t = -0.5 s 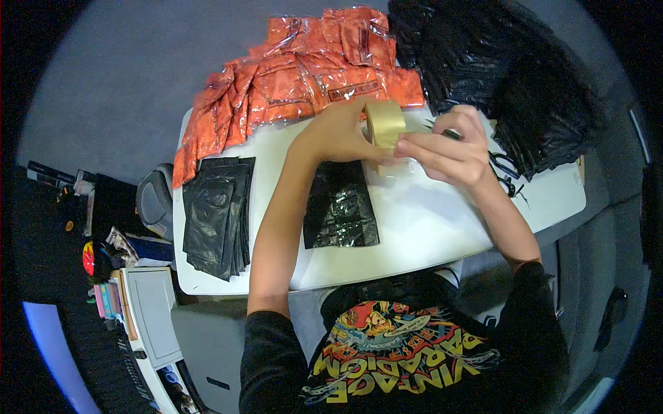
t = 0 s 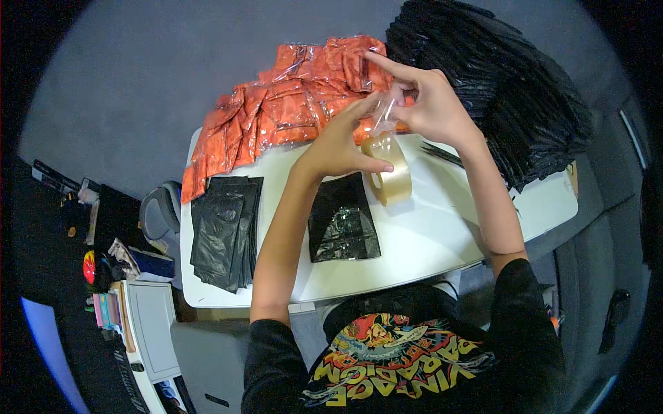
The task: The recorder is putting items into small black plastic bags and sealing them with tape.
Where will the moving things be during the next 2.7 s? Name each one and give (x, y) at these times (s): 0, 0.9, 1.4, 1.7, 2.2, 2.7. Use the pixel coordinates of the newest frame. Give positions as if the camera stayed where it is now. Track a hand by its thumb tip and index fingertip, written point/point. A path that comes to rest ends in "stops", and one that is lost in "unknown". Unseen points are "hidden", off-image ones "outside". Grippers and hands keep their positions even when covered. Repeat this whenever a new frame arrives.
roll of clear yellowish packing tape: (387, 171) (391, 172) (392, 180) (401, 191) (405, 191) (398, 193)
black scissors: (456, 160) (456, 160) (477, 171) (478, 174) (490, 185) (475, 174)
left hand: (393, 169)/(380, 104) (381, 121)/(391, 117) (394, 127)/(411, 127) (408, 133)/(424, 134) (416, 142)/(430, 146) (411, 125)/(427, 139)
right hand: (397, 108)/(368, 61) (498, 173)/(490, 149) (496, 195)/(494, 180) (499, 205)/(499, 188) (390, 220)/(410, 153) (472, 187)/(478, 168)

